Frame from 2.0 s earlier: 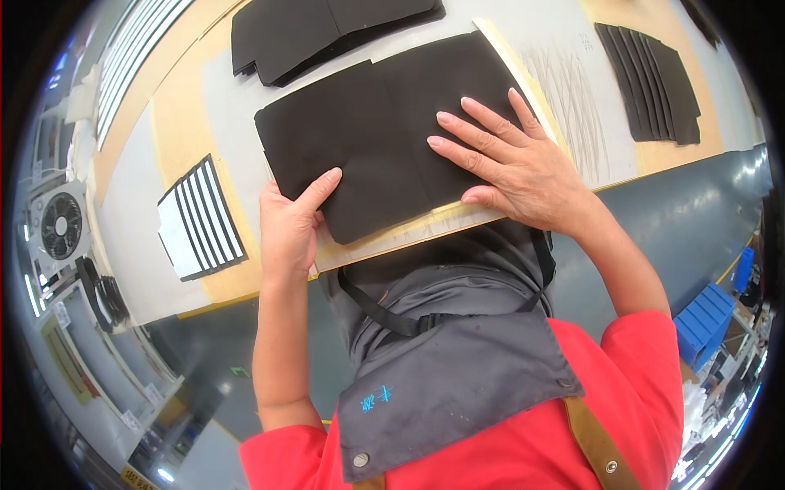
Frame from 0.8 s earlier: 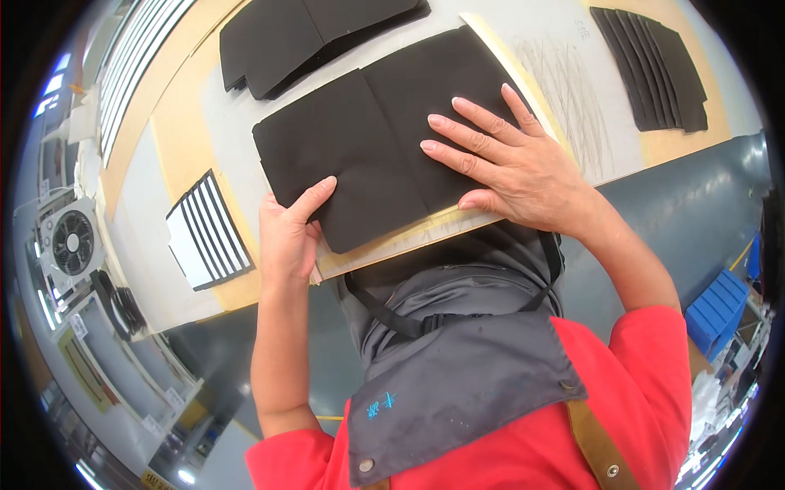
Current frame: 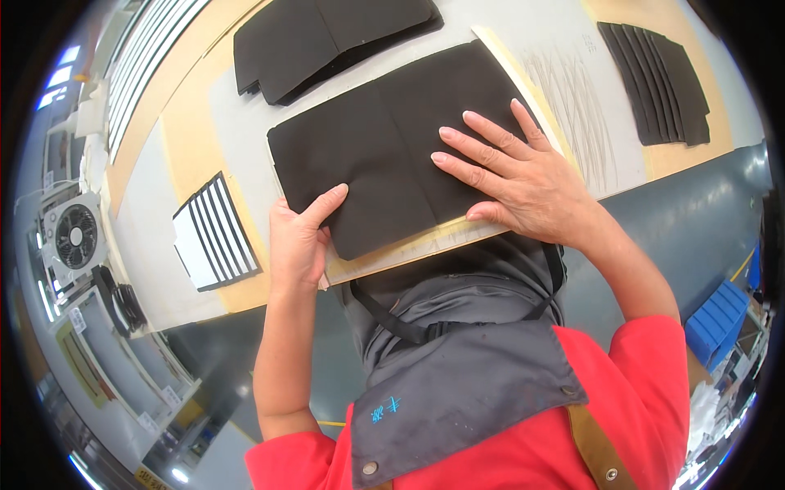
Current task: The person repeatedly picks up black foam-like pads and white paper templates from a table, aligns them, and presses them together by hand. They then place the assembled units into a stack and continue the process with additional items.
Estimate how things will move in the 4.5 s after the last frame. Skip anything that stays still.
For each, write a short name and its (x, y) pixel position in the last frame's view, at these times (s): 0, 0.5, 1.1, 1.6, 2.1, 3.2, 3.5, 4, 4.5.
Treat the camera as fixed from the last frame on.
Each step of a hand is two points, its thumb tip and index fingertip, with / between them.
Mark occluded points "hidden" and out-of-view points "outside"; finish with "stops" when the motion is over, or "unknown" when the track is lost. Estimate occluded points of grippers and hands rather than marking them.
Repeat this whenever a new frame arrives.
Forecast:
black notched pad with white backing: (347, 165) (346, 165) (345, 169) (353, 164) (365, 156) (356, 166) (351, 167) (359, 167) (369, 167)

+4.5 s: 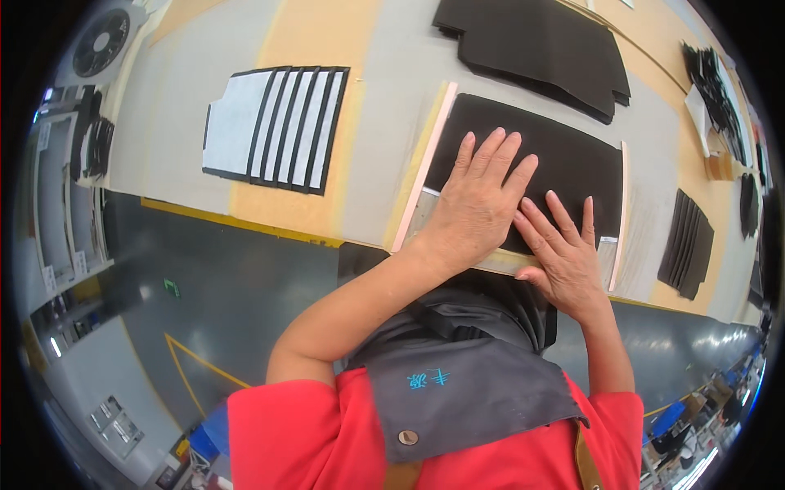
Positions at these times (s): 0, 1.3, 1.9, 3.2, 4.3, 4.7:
left hand: (514, 196)/(528, 158) (507, 195)/(515, 138) (492, 255)/(523, 237) (481, 266)/(510, 241) (486, 271)/(518, 246) (488, 273)/(520, 249)
right hand: (511, 277)/(514, 212) (540, 182)/(544, 137) (540, 165)/(543, 128) (548, 202)/(544, 166) (540, 272)/(536, 252) (541, 272)/(535, 253)

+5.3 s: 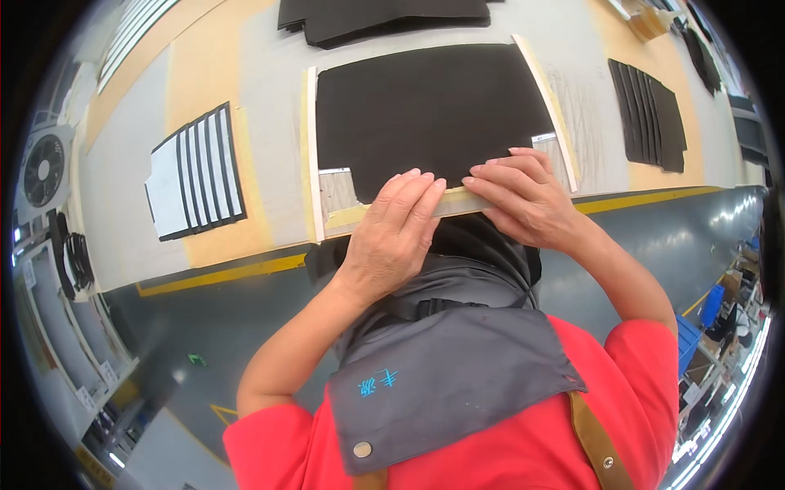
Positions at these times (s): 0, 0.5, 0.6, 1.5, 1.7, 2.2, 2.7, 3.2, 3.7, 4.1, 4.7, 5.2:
black notched pad with white backing: (374, 125) (377, 123) (376, 123) (376, 123) (376, 123) (370, 130) (369, 128) (376, 131) (376, 131) (377, 127) (400, 118) (366, 107)
black notched pad with white backing: (491, 113) (490, 110) (487, 111) (487, 111) (487, 111) (485, 114) (486, 112) (487, 115) (486, 115) (489, 114) (492, 104) (508, 97)
left hand: (428, 217)/(442, 181) (430, 223)/(449, 184) (437, 229)/(449, 185) (448, 239)/(458, 187) (432, 154)/(445, 115) (417, 130)/(435, 84) (418, 124)/(433, 78) (427, 128)/(438, 85) (427, 120)/(435, 81) (421, 113)/(435, 75) (365, 73)/(367, 55) (333, 93)/(299, 59)
right hand: (492, 207)/(469, 181) (484, 213)/(464, 183) (476, 217)/(456, 178) (461, 97)/(448, 66) (463, 109)/(451, 80) (464, 123)/(451, 85) (464, 119)/(449, 77) (455, 109)/(433, 67) (453, 102)/(432, 61) (503, 57)/(503, 43) (495, 34)/(500, 27) (547, 76)/(542, 62)

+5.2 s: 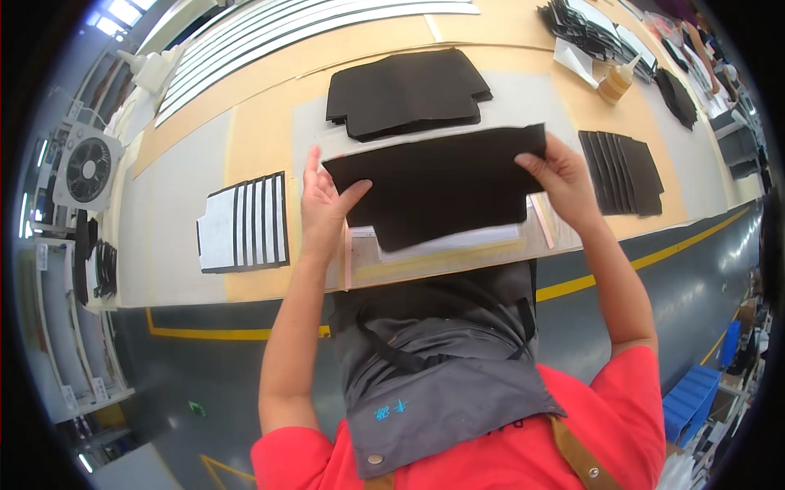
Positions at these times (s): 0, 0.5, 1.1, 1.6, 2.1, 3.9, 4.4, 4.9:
black notched pad with white backing: (386, 190) (394, 232) (396, 232) (395, 233) (393, 235) hidden hidden hidden
black notched pad with white backing: (488, 178) (476, 218) (473, 217) (472, 217) (472, 218) hidden hidden hidden
left hand: (363, 178)/(339, 149) (354, 256)/(366, 248) (350, 261)/(366, 249) (350, 260)/(366, 249) (347, 260)/(366, 247) (422, 336)/(463, 181) unknown
right hand: (515, 157)/(512, 146) (522, 234)/(507, 224) (524, 236)/(498, 218) (522, 236)/(499, 221) (522, 233)/(499, 220) (661, 191)/(663, 183) (663, 193)/(669, 191) (652, 175)/(655, 181)

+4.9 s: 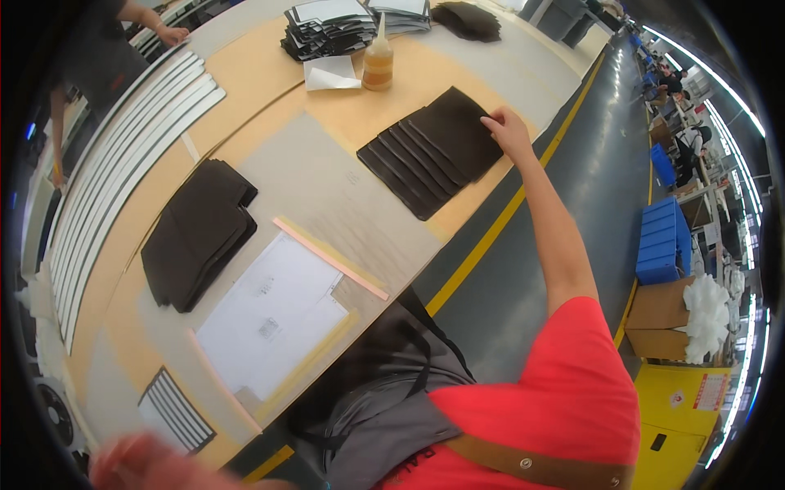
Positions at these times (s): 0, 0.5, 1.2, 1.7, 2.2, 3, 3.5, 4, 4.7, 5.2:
black notched pad with white backing: (464, 132) (490, 95) (278, 313) (284, 295) stops
right hand: (481, 119)/(488, 120) (549, 68)/(546, 60) (329, 284)/(313, 250) (338, 270)/(320, 249) (368, 273)/(341, 271) (366, 276)/(339, 272) stops

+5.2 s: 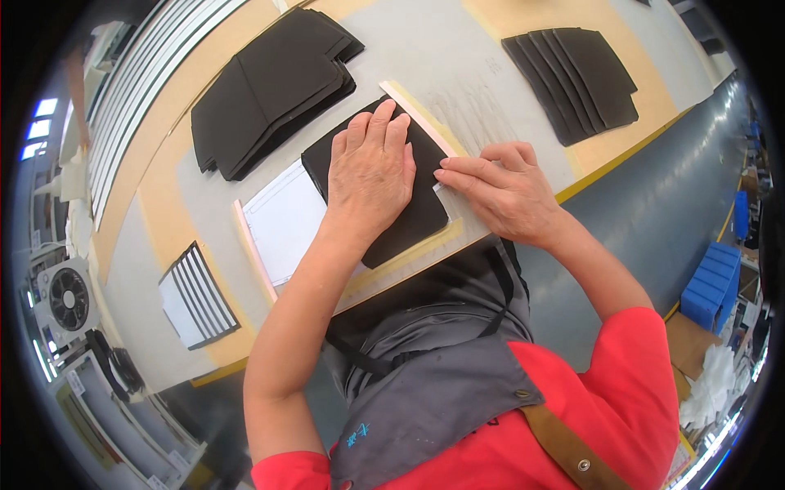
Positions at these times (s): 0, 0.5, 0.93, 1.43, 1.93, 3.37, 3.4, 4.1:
black notched pad with white backing: (180, 311) (180, 311) (180, 311) (180, 311) (180, 311) (128, 407) (132, 403) (226, 270)
left hand: (403, 148)/(405, 117) (434, 201)/(397, 112) (434, 213)/(394, 112) (433, 210)/(396, 111) (441, 188)/(397, 97) (135, 397)/(141, 398) (142, 397)/(152, 403) (238, 341)/(203, 279)
right hand: (470, 189)/(447, 174) (471, 183)/(448, 171) (469, 183)/(448, 173) (477, 172)/(458, 157) (486, 172)/(460, 145) (234, 286)/(223, 263) (229, 292)/(218, 267) (298, 281)/(286, 253)

